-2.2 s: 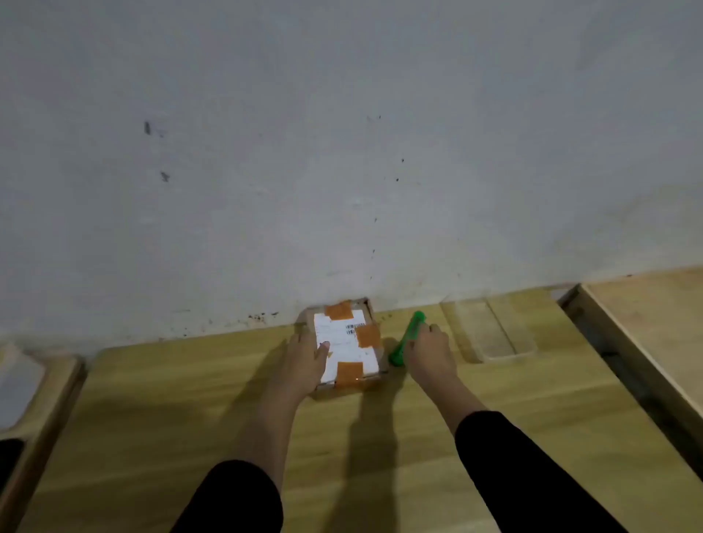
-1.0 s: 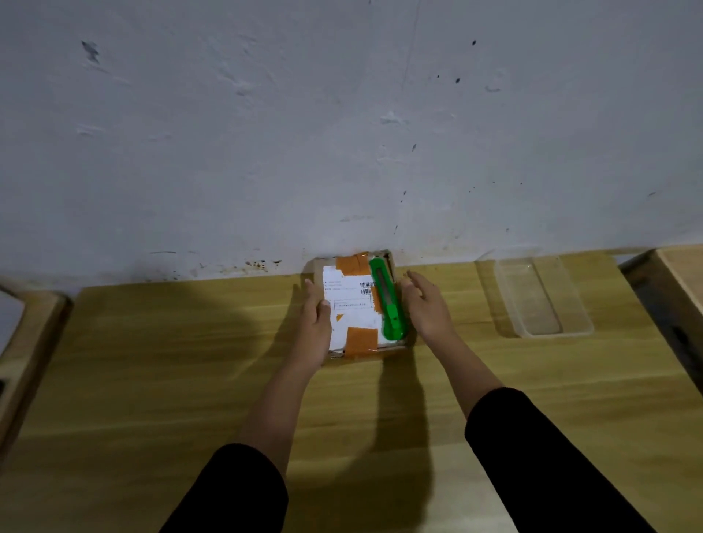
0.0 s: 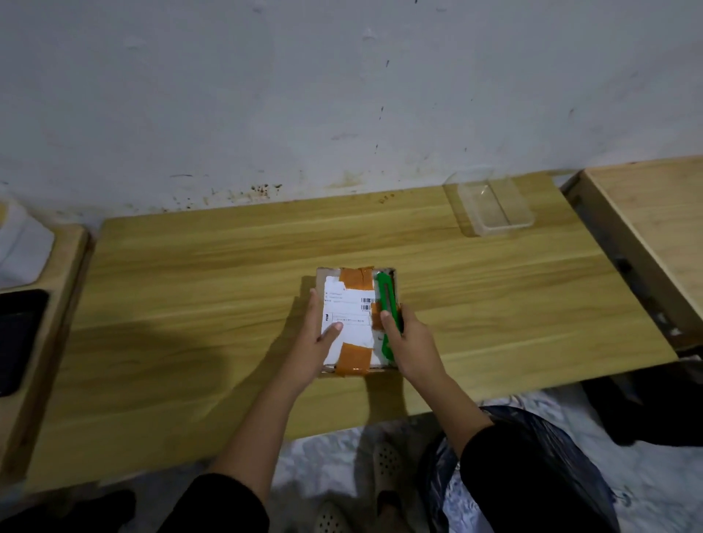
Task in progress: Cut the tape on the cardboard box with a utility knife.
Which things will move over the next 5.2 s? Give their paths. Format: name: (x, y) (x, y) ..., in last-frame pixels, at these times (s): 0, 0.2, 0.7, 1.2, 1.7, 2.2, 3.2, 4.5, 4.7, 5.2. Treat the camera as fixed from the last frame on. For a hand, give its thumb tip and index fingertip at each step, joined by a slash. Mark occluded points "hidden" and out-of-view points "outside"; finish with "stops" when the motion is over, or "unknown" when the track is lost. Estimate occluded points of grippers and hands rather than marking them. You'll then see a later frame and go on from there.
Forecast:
small cardboard box with label and orange tape: (356, 320) (359, 315) (360, 310) (347, 301) (339, 294) (331, 289) (330, 289) (364, 307) stops
green utility knife: (389, 313) (389, 313) (392, 308) (423, 301) (410, 273) (408, 275) (407, 283) (440, 290) (429, 292) (425, 294)
left hand: (343, 321)/(314, 286) (346, 311)/(323, 274) (339, 308)/(316, 277) (328, 291)/(297, 262) (310, 288)/(269, 267) (295, 285)/(268, 267) (290, 288)/(267, 270) (377, 335)/(323, 309) (381, 331)/(328, 291) (377, 329)/(326, 291)
right hand: (384, 309)/(389, 309) (385, 309)/(393, 312) (387, 308)/(398, 309) (418, 308)/(424, 293) (417, 282)/(410, 265) (414, 282)/(413, 264) (415, 286)/(407, 271) (449, 297)/(448, 277) (438, 299)/(437, 279) (430, 302)/(430, 279)

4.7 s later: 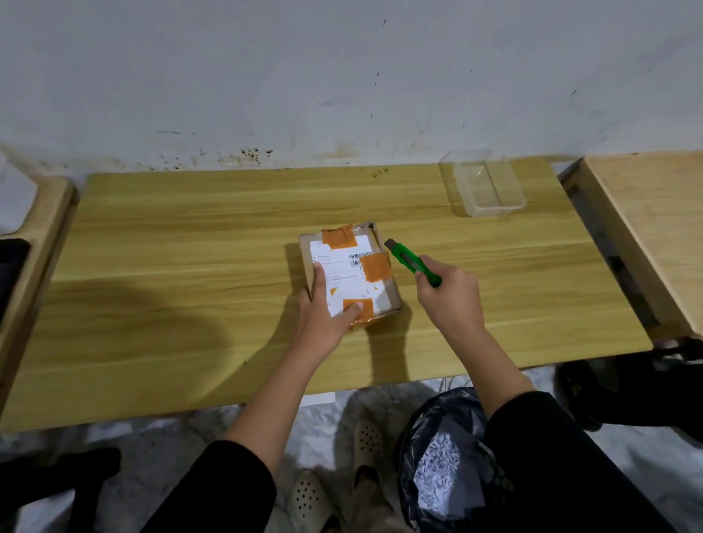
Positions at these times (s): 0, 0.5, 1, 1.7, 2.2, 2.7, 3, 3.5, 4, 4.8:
small cardboard box with label and orange tape: (348, 275) (349, 274) (349, 271) (349, 273) (344, 269) (356, 284) (357, 280) (364, 282) stops
green utility knife: (415, 264) (411, 265) (406, 260) (405, 274) (436, 294) (443, 293) (443, 288) (436, 287) (429, 288) (432, 322)
left hand: (364, 299)/(315, 257) (361, 298)/(313, 257) (361, 295)/(314, 257) (363, 296)/(312, 259) (361, 289)/(306, 264) (369, 307)/(356, 266) (387, 298)/(354, 271) (389, 299)/(364, 261) stops
right hand: (423, 271)/(425, 251) (415, 272)/(417, 251) (409, 266)/(408, 244) (415, 285)/(411, 282) (440, 307)/(443, 281) (447, 302)/(455, 283) (448, 295)/(455, 275) (441, 295)/(440, 271) (435, 298)/(436, 274) (437, 332)/(436, 309)

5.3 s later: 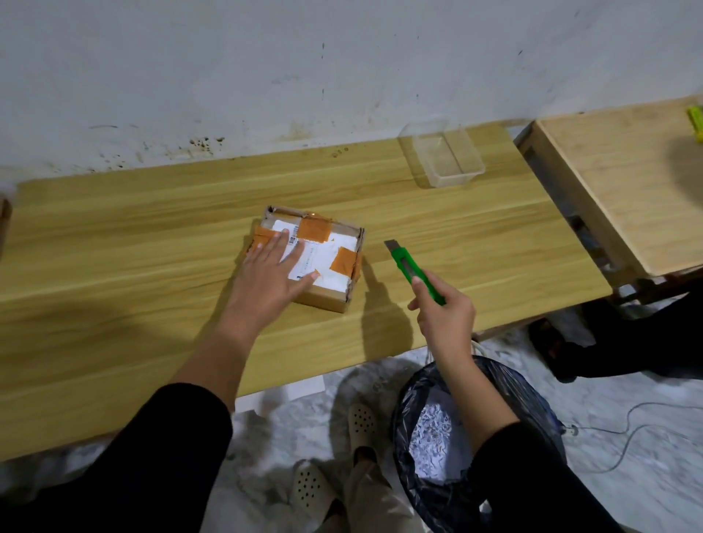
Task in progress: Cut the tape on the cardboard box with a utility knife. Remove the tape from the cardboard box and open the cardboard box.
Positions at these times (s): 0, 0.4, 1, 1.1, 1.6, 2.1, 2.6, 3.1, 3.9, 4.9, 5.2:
small cardboard box with label and orange tape: (309, 257) (294, 256) (287, 205) (293, 198) (295, 196) (296, 200) (292, 228) (303, 248) (309, 257) stops
green utility knife: (415, 274) (392, 266) (387, 173) (381, 166) (379, 169) (371, 167) stops
left hand: (314, 271)/(299, 235) (267, 266)/(224, 259) (252, 179)/(249, 159) (258, 166)/(251, 144) (273, 177)/(251, 160) (275, 178)/(257, 158) (278, 255)/(246, 241) (249, 261)/(258, 266) (248, 269)/(251, 256) (250, 267)/(264, 262) (250, 266)/(265, 263)
right hand: (417, 277)/(422, 265) (395, 269)/(397, 248) (388, 173)/(394, 160) (383, 163)/(388, 148) (375, 174)/(384, 159) (318, 155)/(313, 148) (339, 210)/(335, 204) (322, 281)/(316, 254) (313, 291)/(305, 260) (316, 292)/(299, 291) (325, 292)/(308, 283)

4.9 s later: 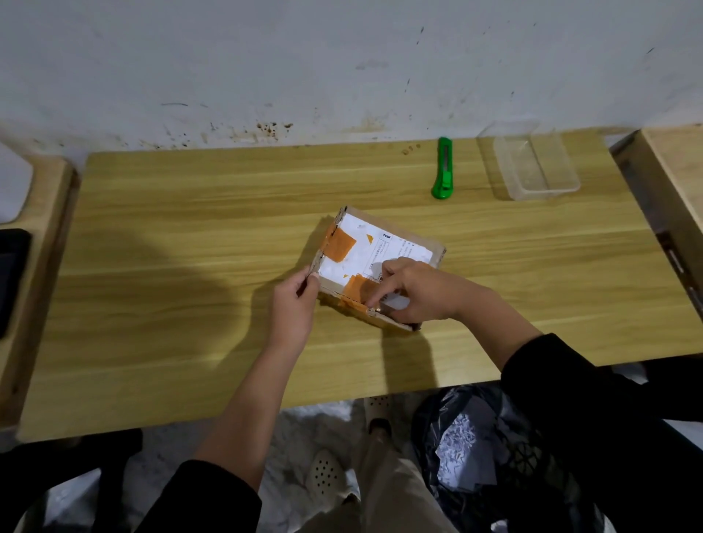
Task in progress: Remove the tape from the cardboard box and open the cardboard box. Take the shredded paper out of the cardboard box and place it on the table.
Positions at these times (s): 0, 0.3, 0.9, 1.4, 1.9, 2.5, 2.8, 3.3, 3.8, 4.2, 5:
small cardboard box with label and orange tape: (376, 267) (375, 268) (376, 263) (377, 259) (382, 258) (373, 259) (363, 255) (361, 245) stops
large clump of white shredded paper: hidden hidden hidden hidden (381, 257) (376, 267) (368, 265) (363, 260) (363, 272) (362, 276) (367, 270)
left hand: (313, 273)/(327, 268) (314, 272)/(329, 270) (317, 272)/(314, 259) (316, 274)/(318, 262) (336, 214)/(298, 186) (341, 175)/(323, 152) (317, 187)/(310, 159) (370, 281)/(349, 225) (354, 300)/(346, 239) (358, 289)/(349, 247) (343, 284)/(348, 242)
right hand: (381, 311)/(363, 306) (390, 311)/(372, 299) (396, 306)/(392, 281) (401, 299)/(393, 286) (438, 211)/(431, 198) (423, 180)/(439, 141) (397, 180)/(402, 152) (375, 284)/(369, 228) (377, 294)/(351, 234) (371, 299)/(354, 241) (378, 284)/(364, 234)

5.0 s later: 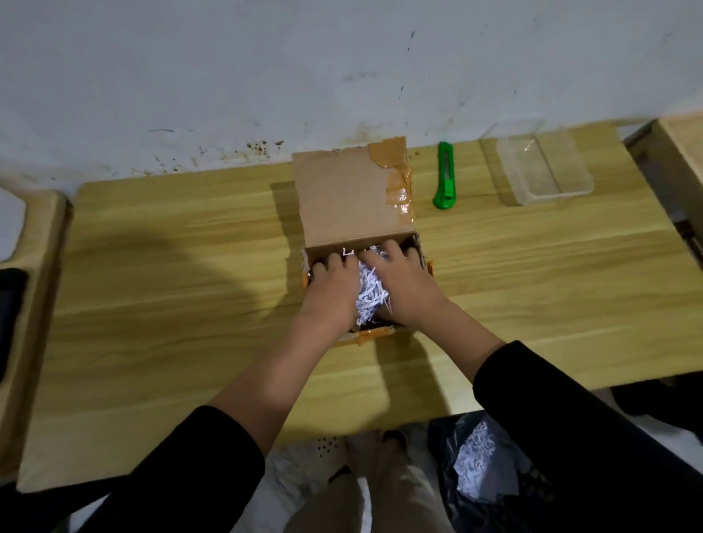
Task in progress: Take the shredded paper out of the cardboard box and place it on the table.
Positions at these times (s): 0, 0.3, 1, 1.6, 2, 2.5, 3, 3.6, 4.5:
large clump of white shredded paper: (369, 289) (370, 284) (396, 226) (525, 282) (525, 279) (532, 272) (546, 274) stops
left hand: (344, 308)/(348, 262) (340, 300)/(350, 252) (378, 232)/(395, 169) (536, 288)/(545, 236) (537, 286)/(542, 224) (552, 269)/(548, 231) (490, 223)/(494, 203) (310, 236)/(308, 231) (307, 239)/(316, 232)
right hand: (381, 305)/(364, 253) (383, 301)/(365, 246) (429, 231)/(410, 165) (550, 294)/(555, 237) (562, 288)/(569, 228) (595, 269)/(590, 237) (534, 248)/(516, 229) (385, 296)/(396, 274) (380, 290)/(383, 270)

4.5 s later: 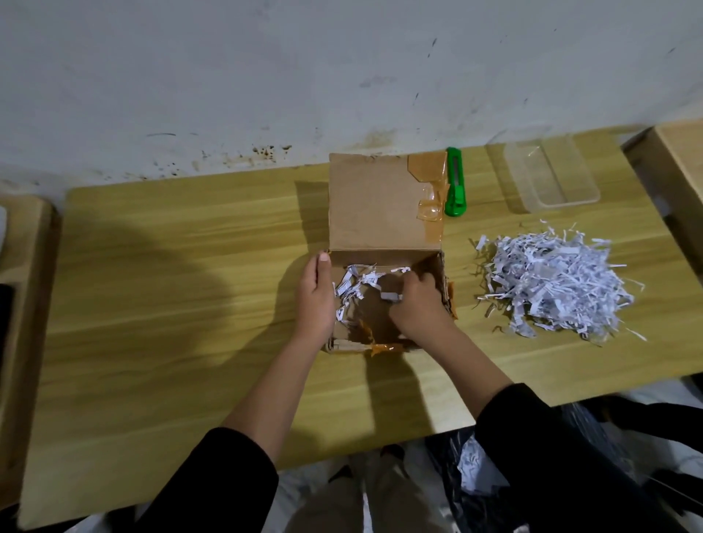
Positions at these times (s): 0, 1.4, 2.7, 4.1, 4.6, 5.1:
small bunch of white paper scraps: (360, 288) (351, 282) (339, 312) (550, 258) (564, 274) hidden
left hand: (325, 253)/(332, 244) (320, 254)/(337, 263) (321, 254)/(324, 255) (323, 254)/(336, 257) (326, 255)/(343, 269) (327, 253)/(343, 270)
right hand: (398, 304)/(399, 281) (348, 338)/(338, 330) (341, 335)/(326, 294) (535, 253)/(538, 240) (563, 274)/(559, 267) (572, 264)/(559, 264)

